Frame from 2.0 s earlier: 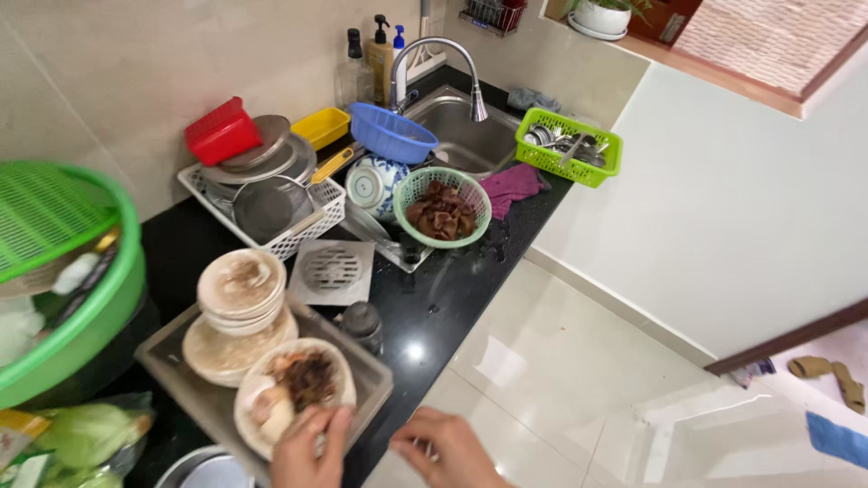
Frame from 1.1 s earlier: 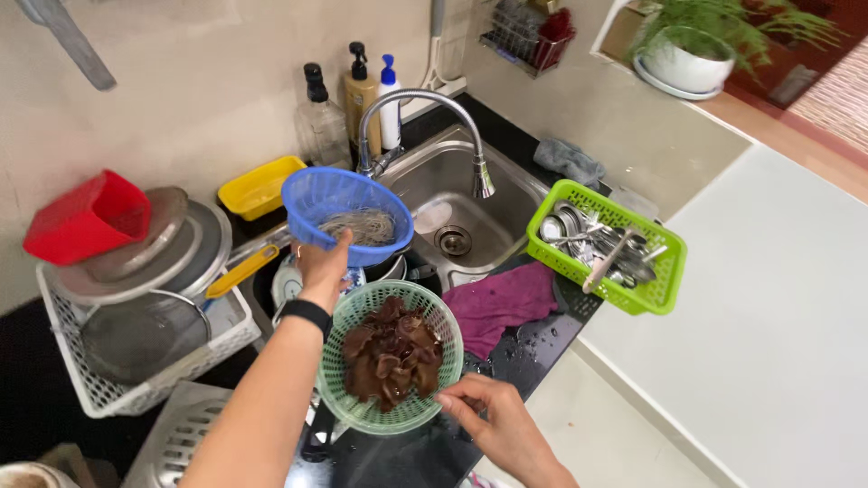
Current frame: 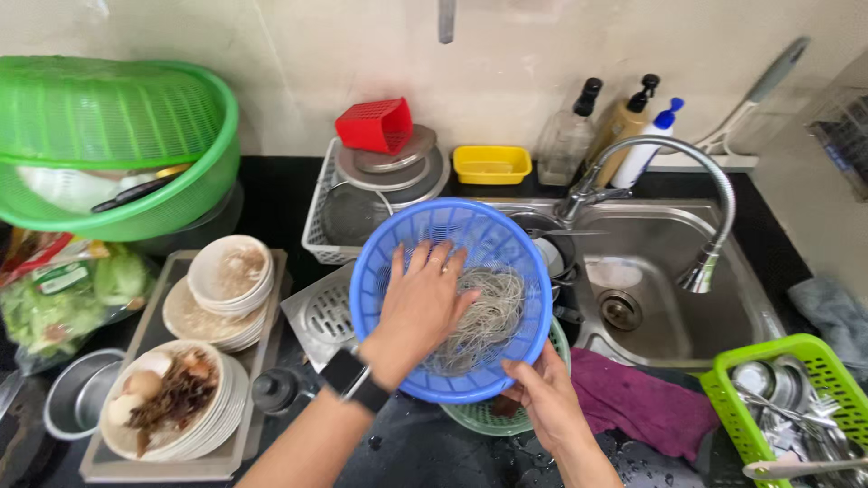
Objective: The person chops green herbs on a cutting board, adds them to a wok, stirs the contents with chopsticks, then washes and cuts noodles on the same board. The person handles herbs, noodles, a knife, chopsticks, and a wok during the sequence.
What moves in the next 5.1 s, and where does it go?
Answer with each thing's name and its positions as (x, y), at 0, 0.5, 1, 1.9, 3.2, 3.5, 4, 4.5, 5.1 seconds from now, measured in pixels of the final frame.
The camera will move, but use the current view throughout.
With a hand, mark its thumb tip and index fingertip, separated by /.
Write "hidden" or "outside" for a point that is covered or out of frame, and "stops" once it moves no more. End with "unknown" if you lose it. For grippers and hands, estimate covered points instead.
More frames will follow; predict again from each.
blue plastic colander: (450, 300) (383, 345) (316, 423) (197, 445) outside outside outside outside outside
bunch of glass noodles: (481, 319) (417, 353) (325, 445) (171, 484) outside outside outside outside outside
left hand: (478, 294)/(462, 244) (424, 417)/(410, 314) outside/(353, 379) outside/(253, 417) outside outside outside outside outside
right hand: (509, 361)/(514, 332) (452, 402)/(461, 366) (410, 471)/(421, 433) outside/(324, 463) outside outside outside outside/(15, 312) outside/(15, 323)

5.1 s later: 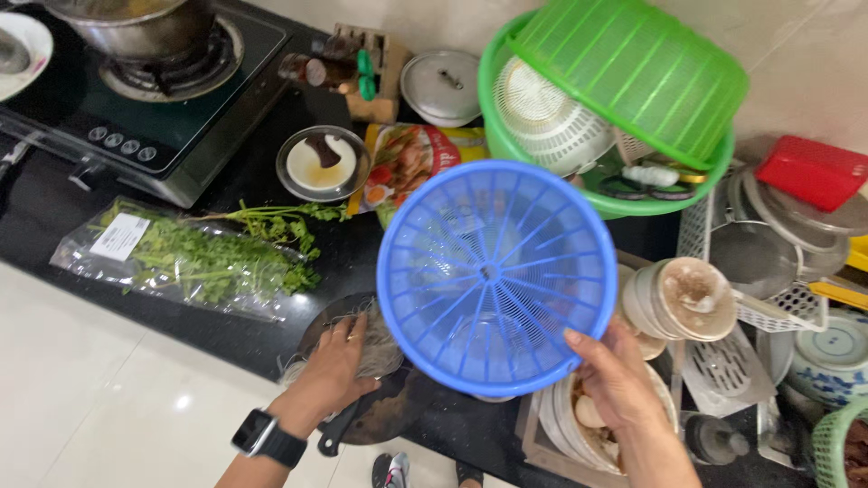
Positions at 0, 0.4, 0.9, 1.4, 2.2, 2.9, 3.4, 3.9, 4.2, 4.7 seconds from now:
blue plastic colander: (496, 277) (576, 284) outside (727, 6) (749, 47) hidden hidden hidden hidden hidden
bunch of glass noodles: (369, 350) (370, 350) (370, 358) (371, 368) (371, 368) (352, 345) (352, 346) (352, 346) (352, 346) (372, 363)
black-handled kitchen knife: (345, 415) (345, 415) (345, 415) (345, 415) (345, 415) (377, 378) (409, 385) (448, 384) (434, 370) (439, 350)
left hand: (377, 387)/(361, 310) (372, 345)/(359, 310) (423, 326)/(421, 316) (437, 334)/(436, 322) (350, 338)/(346, 328) (372, 381)/(369, 287) (409, 284)/(407, 278) (322, 339)/(317, 335) (333, 362)/(322, 364) (408, 311)/(401, 305)
right hand: (573, 335)/(570, 310) (688, 364)/(655, 341) (848, 258)/outside (731, 83)/outside (438, 407)/(442, 407) (334, 447)/(350, 402) (402, 460)/(413, 397) (471, 439)/(482, 409) (465, 409)/(454, 387) (460, 404)/(448, 379)

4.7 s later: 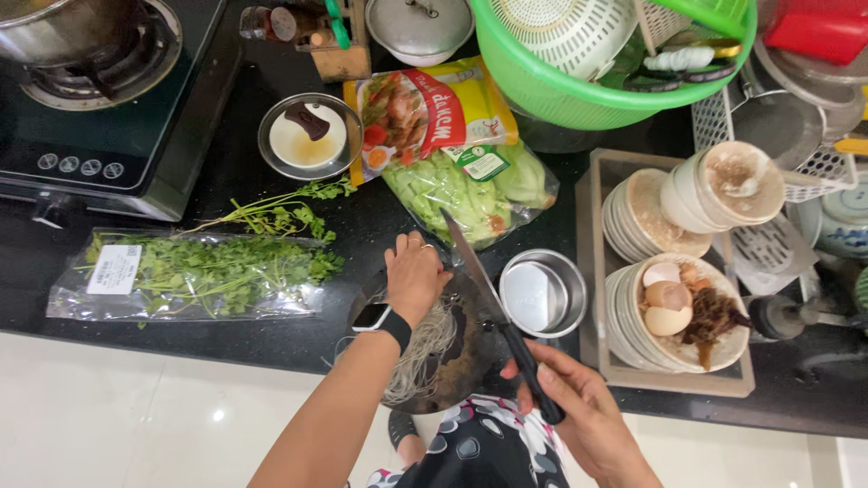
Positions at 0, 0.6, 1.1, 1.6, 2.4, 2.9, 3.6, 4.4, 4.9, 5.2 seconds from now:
bunch of glass noodles: (423, 342) (404, 329) (409, 337) (409, 332) (409, 332) (401, 326) (400, 325) (394, 321) (398, 322) (401, 324)
black-handled kitchen knife: (500, 317) (457, 336) (448, 342) (437, 363) (438, 376) (415, 360) (422, 369) (400, 349) (415, 354) (438, 375)
left hand: (447, 280)/(438, 274) (389, 319)/(381, 320) (409, 361)/(383, 321) (407, 372)/(376, 335) (392, 369)/(384, 336) (386, 374)/(383, 341) (384, 370)/(382, 338) (384, 366)/(383, 340) (411, 376)/(384, 341) (386, 375)/(383, 338)
right hand: (542, 372)/(516, 346) (489, 369)/(473, 353) (467, 368)/(459, 365) (463, 394)/(463, 384) (460, 417)/(473, 407) (434, 393)/(451, 391) (435, 395)/(453, 393) (422, 381)/(439, 377) (437, 380)/(451, 376) (460, 413)/(475, 406)

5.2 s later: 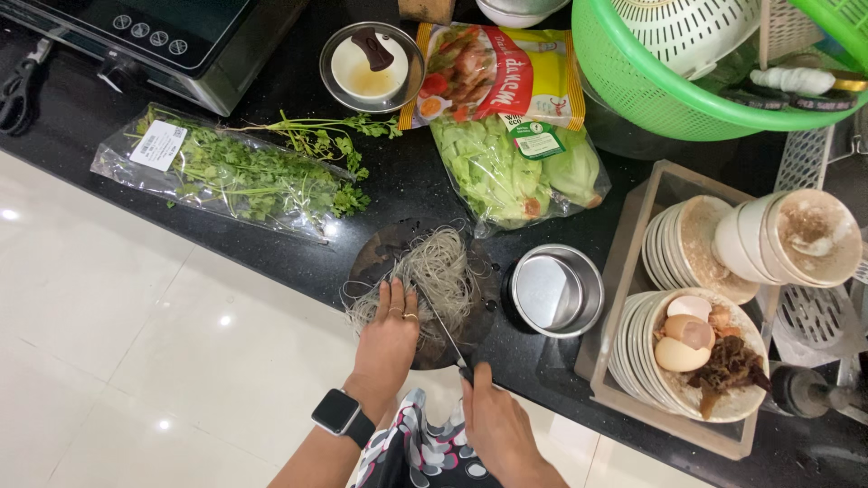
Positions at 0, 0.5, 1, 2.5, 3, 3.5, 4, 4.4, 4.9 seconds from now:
bunch of glass noodles: (427, 282) (427, 284) (430, 285) (428, 305) (433, 298) (433, 283) (437, 290) (439, 294) (441, 279)
black-handled kitchen knife: (452, 342) (445, 344) (444, 321) (572, 295) stops
left hand: (399, 328)/(406, 292) (405, 327)/(405, 291) (410, 326)/(407, 290) (431, 354)/(395, 263) (406, 316)/(395, 289) (446, 301)/(412, 263) (429, 307)/(422, 259) (436, 327)/(417, 262) (450, 341)/(416, 261)
right hand: (464, 384)/(480, 382) (456, 379)/(473, 375) (456, 358)/(474, 359) (452, 325)/(396, 248) (454, 323)/(456, 276) (418, 322)/(430, 301) (449, 319)/(444, 318) (466, 311)/(460, 299) (454, 309)/(453, 283)

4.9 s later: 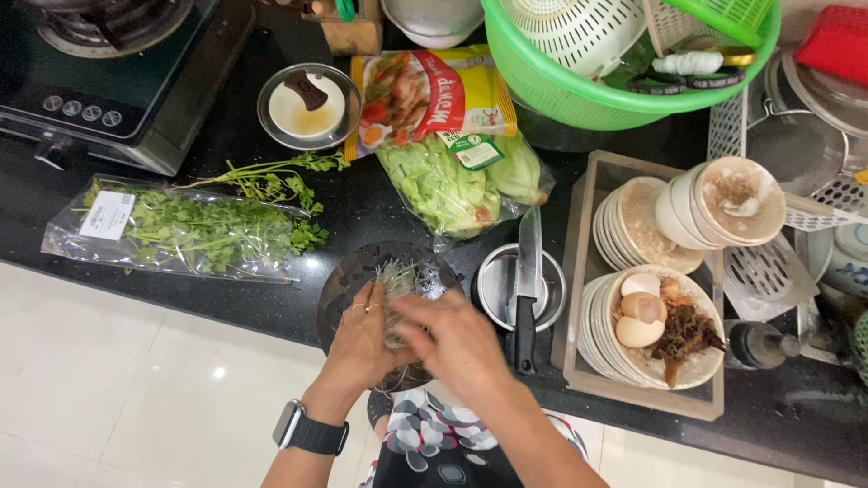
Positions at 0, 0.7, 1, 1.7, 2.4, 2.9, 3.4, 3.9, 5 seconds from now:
bunch of glass noodles: (396, 298) (413, 308) (409, 315) (412, 317) (412, 318) (401, 322) (410, 312) (410, 316) (406, 303)
black-handled kitchen knife: (526, 290) (530, 290) (501, 341) (443, 344) (427, 325) (447, 341) (437, 352) (436, 350) (428, 341)
left hand: (416, 356)/(374, 282) (418, 332)/(384, 278) (397, 335)/(397, 279) (399, 322)/(395, 286) (396, 324)/(393, 288) (416, 352)/(374, 276) (404, 334)/(381, 285) (394, 327)/(385, 292) (394, 325)/(383, 290)
right hand: (408, 327)/(403, 301) (517, 325)/(548, 291) (500, 371)/(512, 334) (456, 375)/(470, 381) (433, 352)/(450, 358) (455, 364)/(466, 367) (451, 386)/(463, 385) (447, 378)/(462, 378) (440, 367)/(455, 369)

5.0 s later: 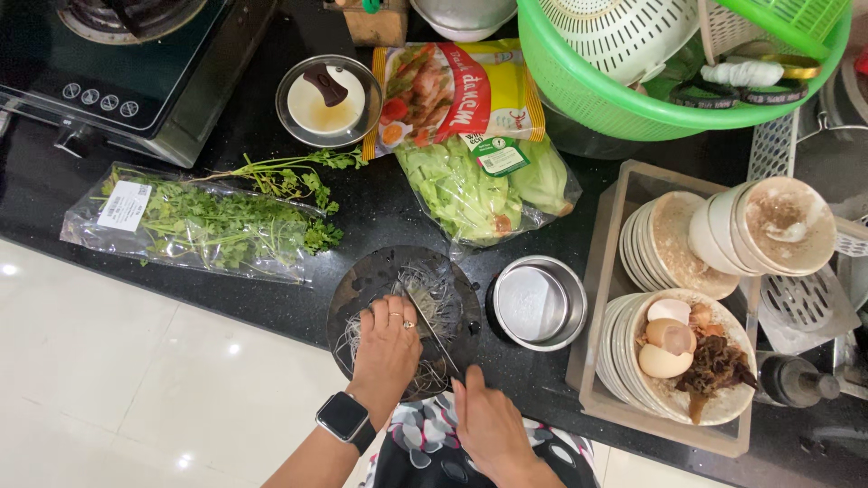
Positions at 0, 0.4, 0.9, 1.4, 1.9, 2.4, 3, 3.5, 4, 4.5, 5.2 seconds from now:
bunch of glass noodles: (423, 312) (424, 311) (422, 309) (425, 308) (416, 311) (408, 343) (406, 346) (413, 320) (409, 323) (412, 314) (412, 304)
black-handled kitchen knife: (445, 352) (443, 344) (435, 336) (445, 348) (440, 338) (469, 330) (473, 334) (442, 351) (447, 346) (437, 360) (428, 342)
left hand: (410, 333)/(399, 297) (410, 331)/(402, 298) (411, 332)/(400, 298) (410, 331)/(398, 300) (414, 351)/(392, 300) (405, 297)/(397, 286) (409, 297)/(406, 288) (418, 360)/(380, 293) (425, 359)/(376, 267) (412, 350)/(383, 297) (409, 352)/(389, 307)
right hand: (457, 381)/(472, 383) (452, 373)/(466, 377) (445, 365)/(463, 370) (452, 375)/(470, 374) (452, 364)/(471, 366) (475, 355)/(481, 365) (482, 362)/(486, 375) (458, 386)/(465, 378) (461, 384)/(466, 376) (454, 395)/(466, 386) (438, 366)/(455, 369)

